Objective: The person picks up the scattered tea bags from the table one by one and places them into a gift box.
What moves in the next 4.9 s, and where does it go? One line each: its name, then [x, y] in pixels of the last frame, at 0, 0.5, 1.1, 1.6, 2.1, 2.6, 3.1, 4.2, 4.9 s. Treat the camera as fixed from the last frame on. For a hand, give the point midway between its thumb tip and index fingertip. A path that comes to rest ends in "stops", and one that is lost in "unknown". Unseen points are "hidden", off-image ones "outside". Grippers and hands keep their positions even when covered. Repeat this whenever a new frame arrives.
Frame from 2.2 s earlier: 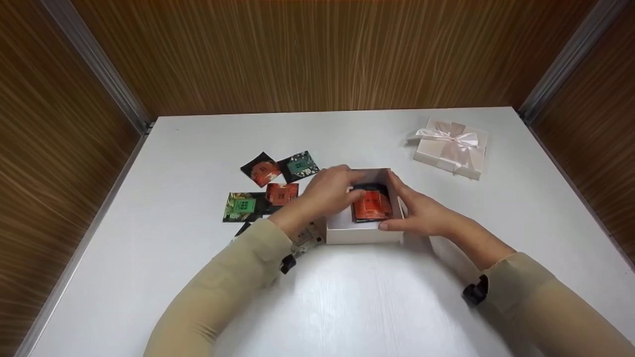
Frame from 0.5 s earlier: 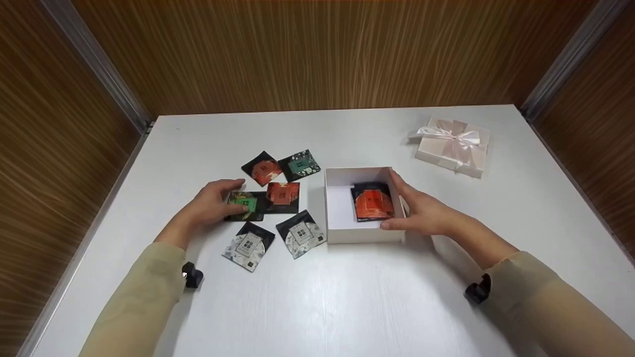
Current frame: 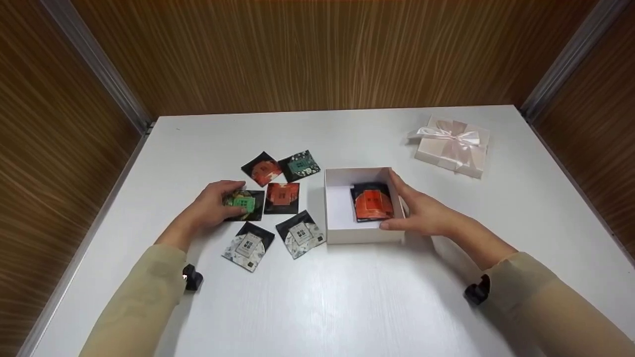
light green and black tea bag: [243, 205] [237, 202] [233, 197] [258, 162] [304, 158] [344, 170] [356, 183] [371, 194] [374, 200]
left hand: [251, 193] [247, 189] [240, 179] [259, 156] [303, 152] [345, 165] [359, 175] [373, 186] [374, 201]

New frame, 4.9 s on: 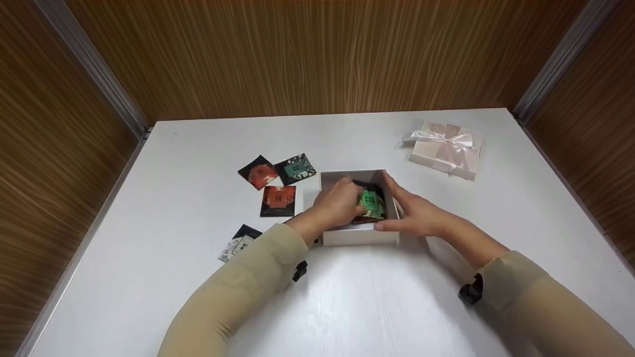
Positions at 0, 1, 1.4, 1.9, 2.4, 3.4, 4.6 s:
red and black tea bag: [258, 173] [258, 173] [258, 173] [256, 171] [257, 170] [253, 174] [239, 161]
left hand: [369, 203] [310, 143] [264, 148] [258, 164] [258, 168] [255, 169] [249, 158]

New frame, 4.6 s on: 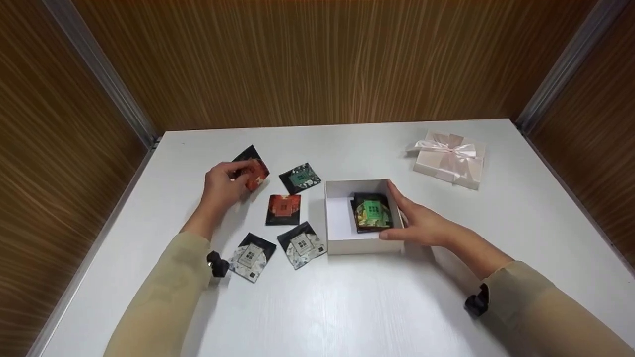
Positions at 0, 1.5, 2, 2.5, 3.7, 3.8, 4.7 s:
red and black tea bag: [250, 169] [349, 190] [363, 198] [369, 206] [373, 210] stops
left hand: [255, 167] [354, 189] [369, 195] [372, 201] [372, 201] [371, 200] [299, 164]

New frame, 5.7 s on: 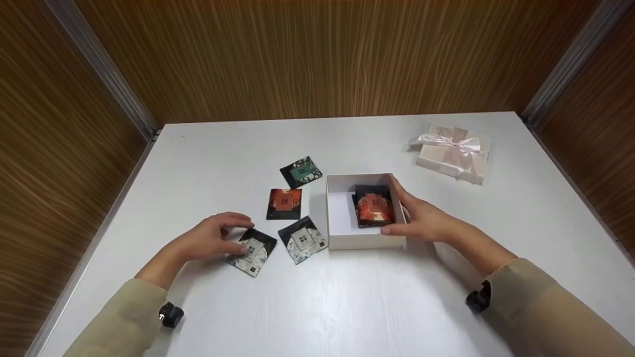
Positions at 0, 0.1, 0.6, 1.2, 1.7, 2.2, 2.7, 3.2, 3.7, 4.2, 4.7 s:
white and black tea bag: [252, 252] [252, 252] [252, 252] [253, 250] [253, 247] [252, 245] [250, 249] [252, 238] [262, 201] [304, 175] [341, 183]
left hand: [256, 236] [256, 238] [258, 242] [257, 243] [259, 240] [260, 237] [256, 235] [254, 222] [263, 191] [307, 173] [344, 177]

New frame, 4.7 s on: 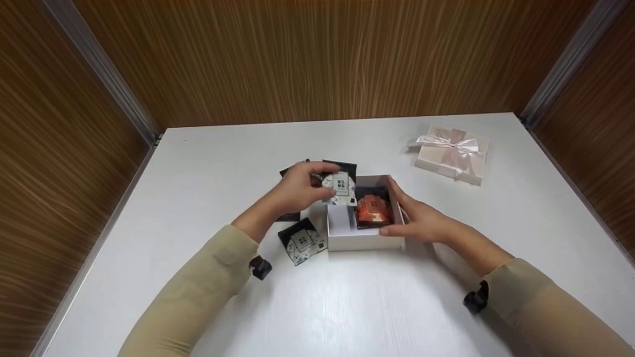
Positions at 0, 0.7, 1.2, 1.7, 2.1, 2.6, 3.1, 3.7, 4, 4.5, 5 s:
white and black tea bag: [338, 184] [362, 197] [370, 202] stops
red and black tea bag: [290, 216] [290, 216] [290, 216] [290, 216] [290, 216] [290, 216] [290, 216] [284, 206] stops
left hand: [342, 178] [370, 189] [374, 193] [378, 197] [379, 197] [377, 185] [304, 163] [280, 192] [282, 199] stops

